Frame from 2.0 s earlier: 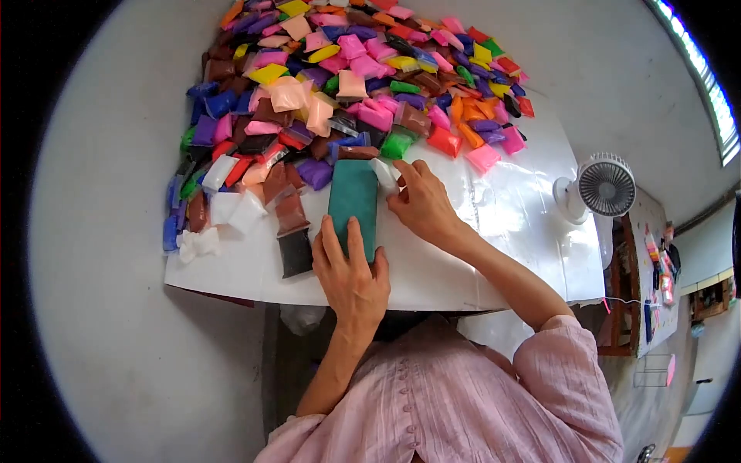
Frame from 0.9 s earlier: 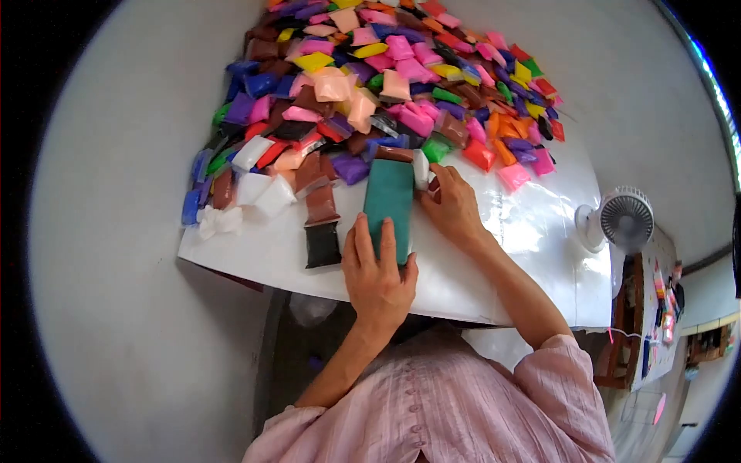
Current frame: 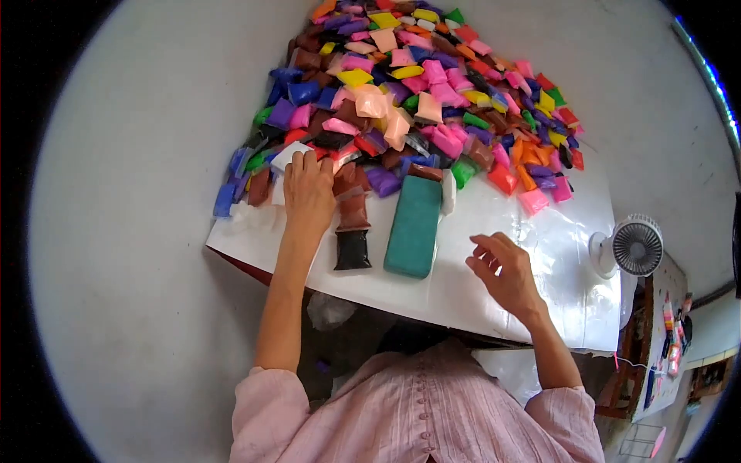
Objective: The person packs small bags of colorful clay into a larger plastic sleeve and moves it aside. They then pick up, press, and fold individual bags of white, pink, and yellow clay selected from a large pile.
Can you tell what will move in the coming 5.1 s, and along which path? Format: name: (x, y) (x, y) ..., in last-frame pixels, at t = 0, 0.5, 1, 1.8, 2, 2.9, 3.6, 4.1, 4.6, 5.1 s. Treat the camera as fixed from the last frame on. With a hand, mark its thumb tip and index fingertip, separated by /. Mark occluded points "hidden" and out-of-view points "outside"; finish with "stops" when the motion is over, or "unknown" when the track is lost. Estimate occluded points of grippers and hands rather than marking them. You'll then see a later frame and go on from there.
peach clay bag: (370, 102) (370, 102) (370, 102) (370, 94) (370, 95) (409, 156) (489, 260) (491, 260) (498, 267) (491, 259)
left hand: (325, 176)/(327, 168) (328, 175)/(326, 169) (373, 142)/(368, 136) (379, 109)/(367, 105) (389, 113)/(376, 109) (408, 130)/(398, 157) (484, 257)/(483, 255) (485, 258)/(487, 257) (488, 264)/(488, 264) (483, 260)/(486, 258)
right hand: (472, 261)/(473, 243) (477, 275)/(480, 258) (498, 272)/(500, 261) (500, 274)/(502, 262) (500, 275)/(502, 263) (497, 272)/(500, 261) (503, 258)/(494, 256) (503, 256)/(501, 273) (501, 258)/(501, 265) (504, 258)/(501, 275)

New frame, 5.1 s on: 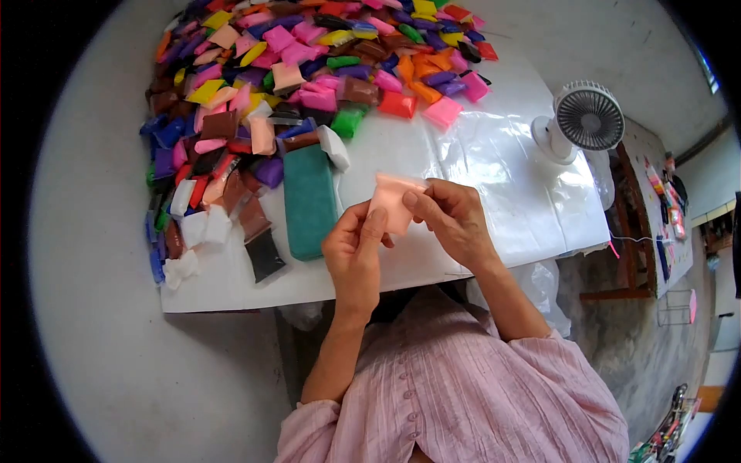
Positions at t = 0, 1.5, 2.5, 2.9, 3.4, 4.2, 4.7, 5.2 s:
peach clay bag: (395, 203) (408, 200) (415, 205) (388, 160) (347, 139) (345, 143) (347, 146) (350, 147)
left hand: (378, 210)/(387, 205) (390, 221)/(386, 218) (388, 227)/(384, 224) (339, 212)/(331, 195) (307, 191)/(299, 177) (331, 164)/(319, 123) (328, 167)/(318, 126) (333, 216)/(332, 194)
right hand: (406, 196)/(418, 214) (422, 222)/(443, 226) (423, 211)/(418, 216) (384, 174)/(390, 152) (353, 155)/(360, 142) (354, 159)/(357, 145) (354, 166)/(355, 142) (365, 168)/(358, 129)

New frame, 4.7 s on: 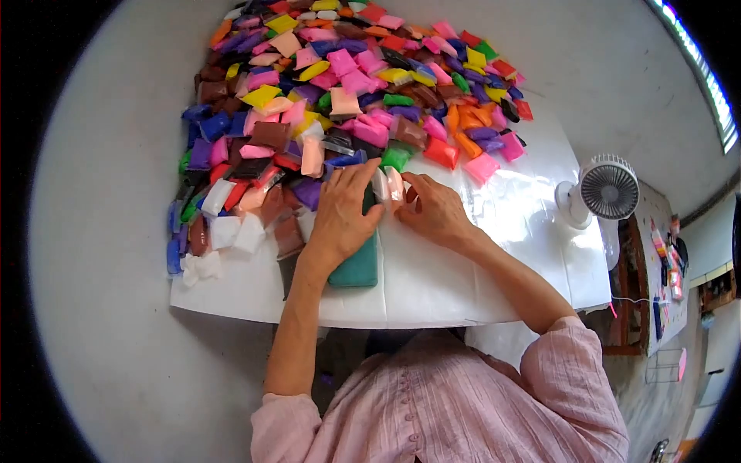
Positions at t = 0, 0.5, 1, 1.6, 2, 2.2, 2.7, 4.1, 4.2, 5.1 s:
peach clay bag: (395, 186) (396, 187) (394, 189) (394, 189) (414, 202) (403, 195) (394, 186) (398, 188) stops
left hand: (377, 204)/(376, 163) (384, 254)/(389, 234) (424, 293)/(432, 275) (423, 289)/(424, 276) (424, 289)/(422, 281) (423, 287)/(420, 281) (422, 288)/(421, 279) stops
right hand: (399, 207)/(403, 184) (408, 211)/(407, 172) (423, 189)/(421, 170) (366, 109)/(382, 113) (415, 195)/(441, 185) (408, 186)/(425, 170) (397, 192)/(402, 174) (401, 210)/(413, 179) (404, 216)/(414, 182) (285, 112)/(276, 102)

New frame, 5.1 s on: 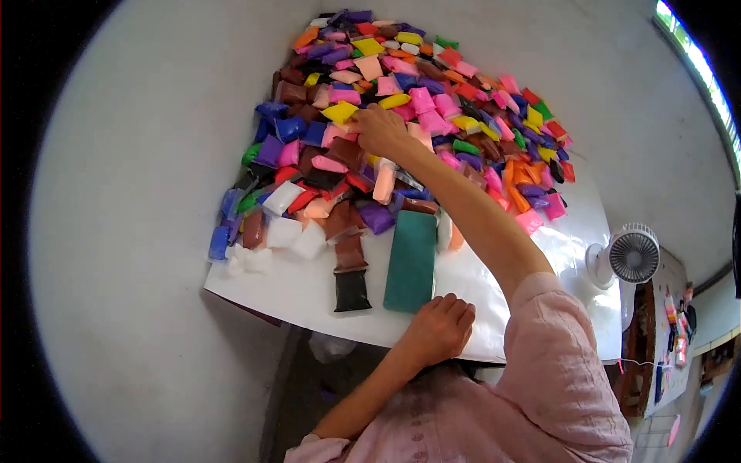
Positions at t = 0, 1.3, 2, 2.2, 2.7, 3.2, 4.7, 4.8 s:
light pink clay bag: hidden (387, 142) (486, 290) (486, 294) (494, 303) (498, 314) (511, 301) (514, 301)
left hand: (466, 323)/(471, 311) (465, 324)/(473, 309) (493, 305)/(488, 293) (495, 309)/(489, 298) (497, 314)/(492, 303) (498, 318)/(494, 318) (495, 309)/(499, 306) (493, 312)/(497, 308)
right hand: (364, 134)/(356, 122) (413, 121)/(412, 134) (506, 288)/(498, 282) (498, 296)/(495, 290) (504, 292)/(510, 301) (508, 304)/(516, 316) (514, 295)/(509, 301) (520, 291)/(515, 299)

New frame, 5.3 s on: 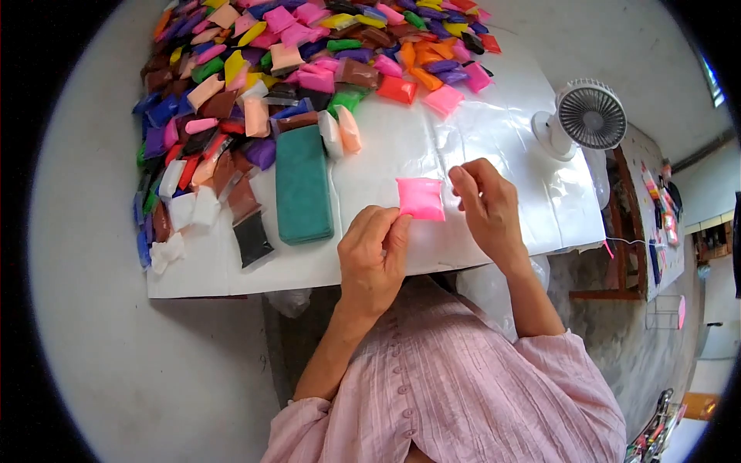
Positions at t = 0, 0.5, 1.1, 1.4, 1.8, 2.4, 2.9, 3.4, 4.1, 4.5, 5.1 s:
light pink clay bag: (420, 198) (418, 207) (425, 204) (411, 199) (399, 184) (365, 124) stops
hot pink clay bag: (316, 80) (316, 80) (316, 80) (316, 80) (316, 80) (316, 80) (316, 80) (316, 80) (312, 80) (342, 68) (399, 200)
left hand: (405, 219)/(401, 217) (409, 223)/(404, 223) (411, 228)/(406, 233) (413, 222)/(416, 206) (404, 209)/(389, 179) (391, 203)/(394, 191) (397, 204)/(398, 198) (398, 205)/(402, 201) (397, 205)/(402, 200) (393, 205)/(398, 193) (401, 213)/(393, 200)
right hand: (445, 175)/(451, 190) (437, 224)/(454, 223) (449, 223)/(455, 224) (444, 222)/(444, 209) (397, 217)/(411, 171) (370, 140)/(366, 115) (373, 142)/(370, 111) (377, 99)/(376, 82) (316, 78)/(315, 67) (350, 66)/(351, 55) (409, 213)/(405, 199)

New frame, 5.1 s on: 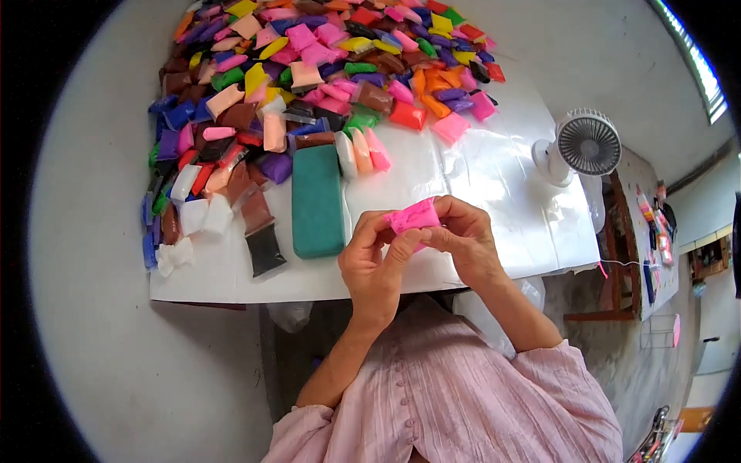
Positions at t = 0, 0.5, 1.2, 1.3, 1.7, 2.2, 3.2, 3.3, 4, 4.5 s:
hot pink clay bag: (413, 220) (423, 233) (430, 245) (429, 246) (430, 250) (432, 243) (434, 239) (436, 235) (431, 244) (429, 233)
left hand: (416, 232)/(408, 220) (421, 239)/(415, 233) (433, 251)/(421, 242) (428, 248)/(421, 243) (427, 241)/(424, 246) (440, 250)/(435, 239) (414, 236)/(411, 202) (402, 232)/(401, 204) (423, 234)/(421, 228) (420, 214)/(420, 223)
right hand: (422, 233)/(418, 219) (426, 242)/(430, 232) (433, 240)/(443, 239) (433, 240)/(441, 239) (434, 242)/(440, 241) (436, 243)/(443, 238) (447, 231)/(441, 216) (451, 233)/(447, 214) (437, 240)/(448, 242) (433, 230)/(434, 234)

